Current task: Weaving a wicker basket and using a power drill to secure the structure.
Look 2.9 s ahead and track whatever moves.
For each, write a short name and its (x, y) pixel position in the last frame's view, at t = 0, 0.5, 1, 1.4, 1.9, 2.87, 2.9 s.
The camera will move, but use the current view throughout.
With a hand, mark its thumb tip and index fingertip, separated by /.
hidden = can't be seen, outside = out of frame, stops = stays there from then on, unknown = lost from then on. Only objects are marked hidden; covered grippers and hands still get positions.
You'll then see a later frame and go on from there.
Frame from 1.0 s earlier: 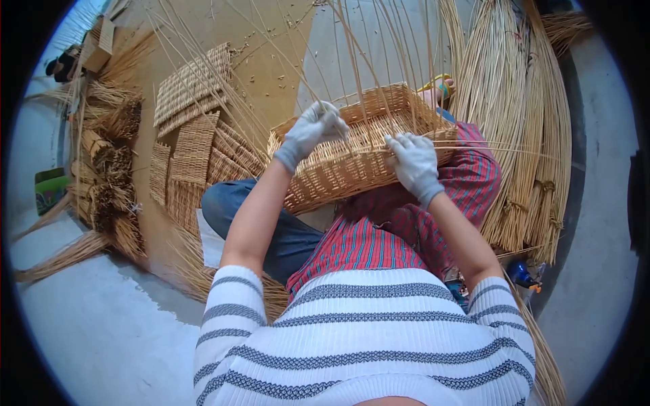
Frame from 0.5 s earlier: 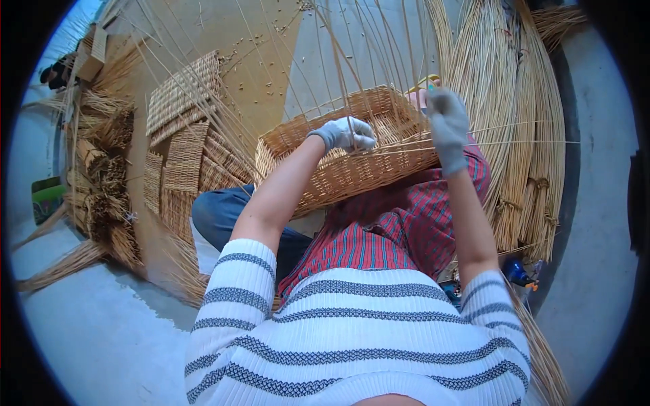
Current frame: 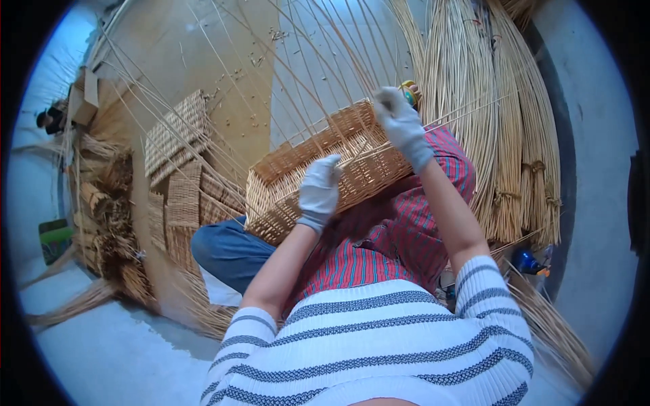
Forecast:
left hand: (334, 167)/(335, 156) (342, 169)/(360, 146) (342, 167)/(360, 147) (316, 130)/(312, 128) (349, 132)/(353, 131) (332, 229)/(331, 226) (331, 236)/(327, 230)
right hand: (377, 107)/(377, 95) (398, 138)/(393, 119) (413, 140)/(414, 129) (384, 154)/(379, 131) (336, 59)/(339, 55) (363, 169)/(373, 152) (362, 169)/(372, 152)

